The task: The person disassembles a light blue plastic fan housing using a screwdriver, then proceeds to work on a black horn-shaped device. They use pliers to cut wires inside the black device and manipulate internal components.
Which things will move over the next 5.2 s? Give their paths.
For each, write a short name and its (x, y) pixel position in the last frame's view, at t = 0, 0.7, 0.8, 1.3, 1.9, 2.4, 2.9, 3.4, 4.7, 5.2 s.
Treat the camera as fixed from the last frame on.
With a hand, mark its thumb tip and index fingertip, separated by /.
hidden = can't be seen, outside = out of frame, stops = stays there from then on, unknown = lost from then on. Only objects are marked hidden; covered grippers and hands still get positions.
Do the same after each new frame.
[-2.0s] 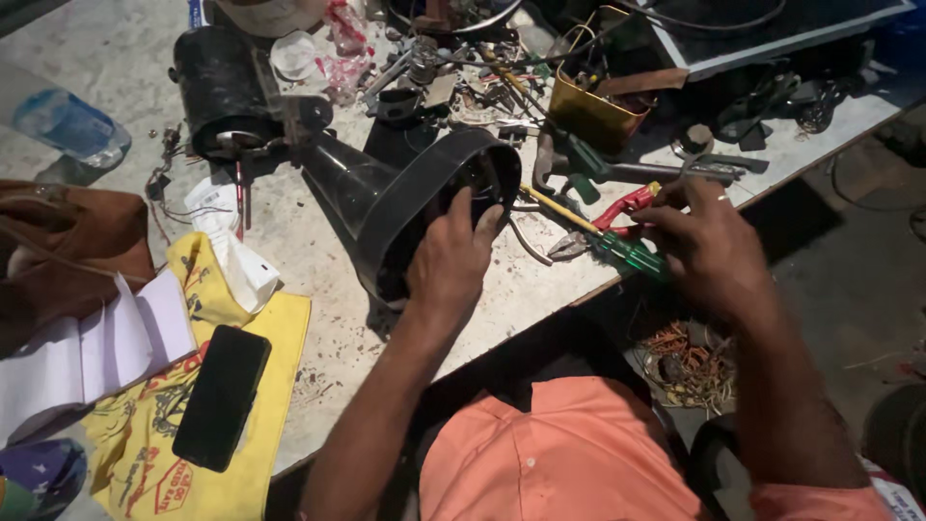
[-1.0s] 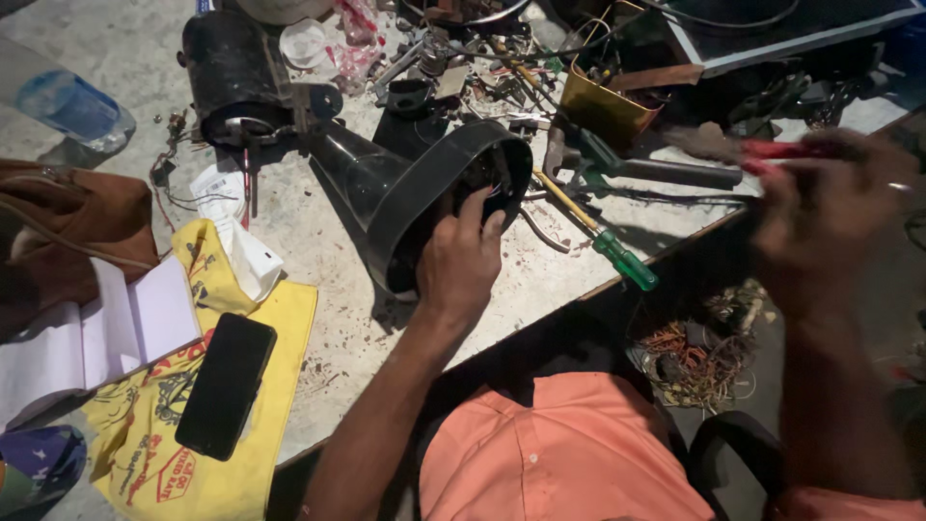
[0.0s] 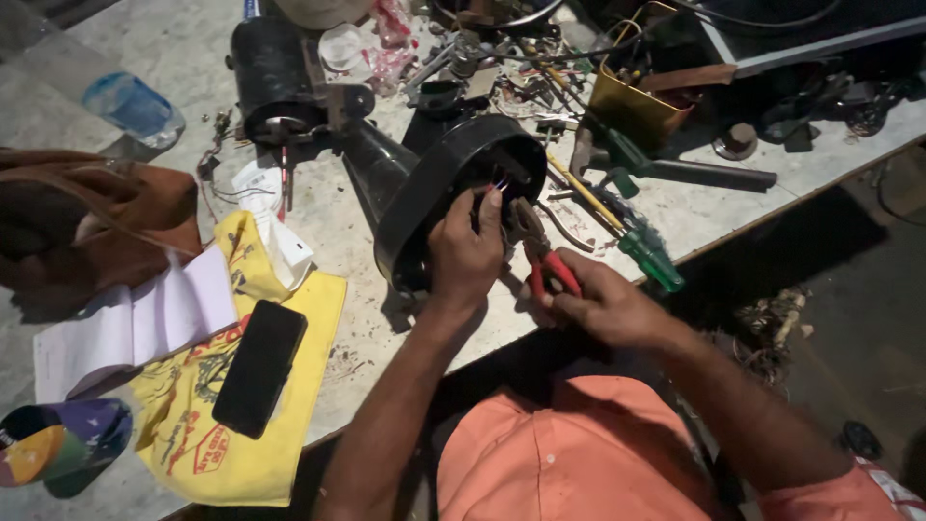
red-handled pliers: (541, 258) (541, 243) (540, 245) (542, 248) (541, 254) (539, 306) (547, 261) (549, 259) (554, 236) (554, 232)
thin red and blue wires: (499, 185) (492, 193) (493, 194) (496, 195) (496, 215) (496, 233) hidden hidden hidden hidden
left hand: (496, 194)/(491, 192) (488, 198)/(481, 209) (487, 199)/(482, 210) (486, 201)/(476, 201) (544, 145)/(513, 80) (542, 155)/(513, 143) (550, 144)/(515, 135) (557, 143)/(520, 137) (560, 141)/(527, 132) (561, 142)/(528, 134)
right hand: (544, 300)/(530, 288) (541, 277)/(540, 260) (538, 276)/(540, 261) (545, 258)/(527, 272) (532, 265)/(524, 275) (526, 319)/(523, 326) (536, 278)/(522, 272) (547, 280)/(535, 277) (549, 261)/(552, 255) (549, 259)/(556, 245)

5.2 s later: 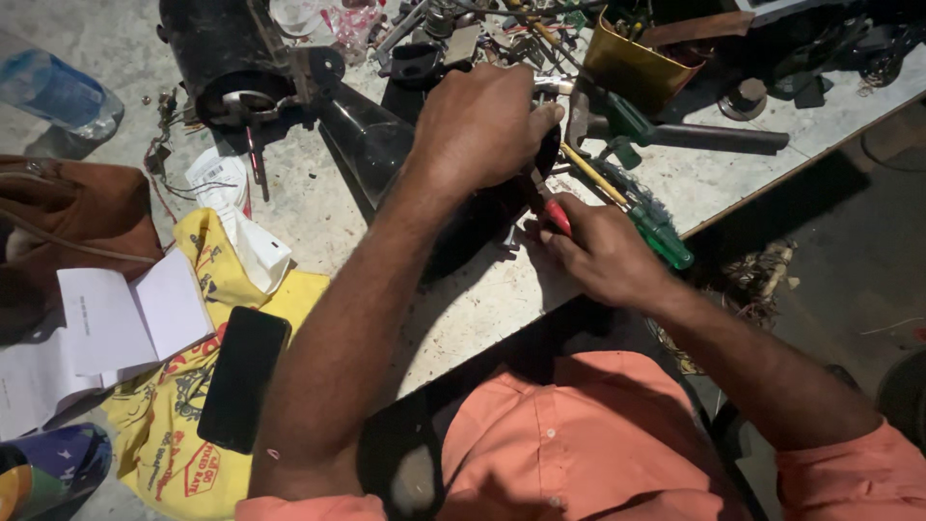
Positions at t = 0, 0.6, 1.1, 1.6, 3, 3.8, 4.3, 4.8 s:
red-handled pliers: (550, 208) (552, 216) (551, 218) (524, 265) (556, 219) (608, 272) (573, 202) (552, 276)
left hand: (555, 110)/(517, 102) (555, 110)/(518, 100) (557, 111)/(519, 101) (557, 105)/(519, 97) (569, 111)/(531, 109) (568, 114)/(533, 111) (567, 110)/(535, 108) (578, 105)/(539, 103)
right hand: (546, 239)/(552, 222) (546, 240)/(554, 229) (537, 240)/(553, 243) (514, 289)/(526, 291) (547, 240)/(556, 231) (608, 308)/(580, 290) (577, 233)/(565, 197) (557, 282)/(560, 279)

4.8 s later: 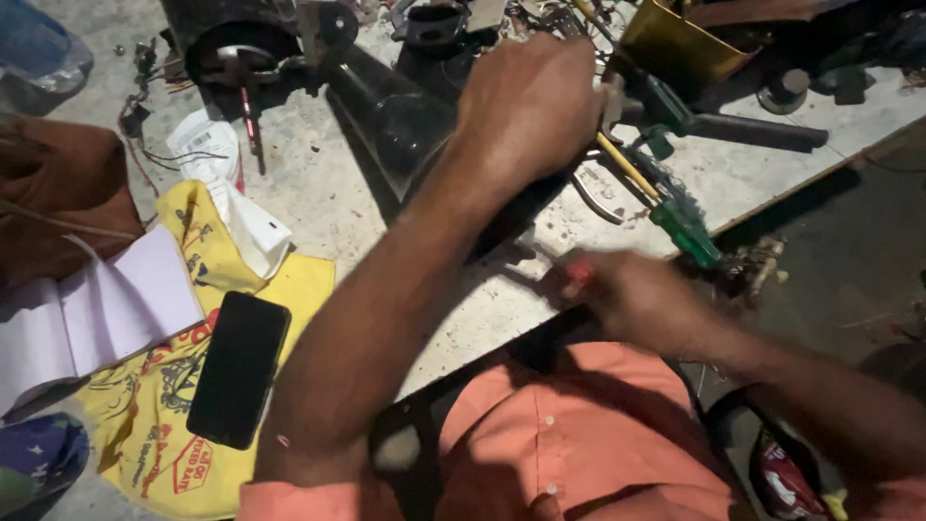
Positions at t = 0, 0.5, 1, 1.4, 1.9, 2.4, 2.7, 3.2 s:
red-handled pliers: (573, 271) (628, 269) (700, 171) (695, 155) (716, 163) stops
thin red and blue wires: (551, 190) (549, 189) (549, 189) (543, 183) (513, 196) (492, 208) (492, 203) (489, 200)
left hand: (616, 88)/(572, 83) (601, 84)/(560, 70) (513, 246)/(531, 220) (512, 237)/(507, 181) (470, 216)/(476, 189) (471, 198)/(489, 200) (477, 195)/(484, 186) (457, 208)/(459, 197)
right hand: (575, 275)/(578, 273) (639, 282)/(624, 236) (687, 193)/(736, 148) (692, 171)/(725, 156) (522, 241)/(542, 193) (515, 191)/(516, 187) stops

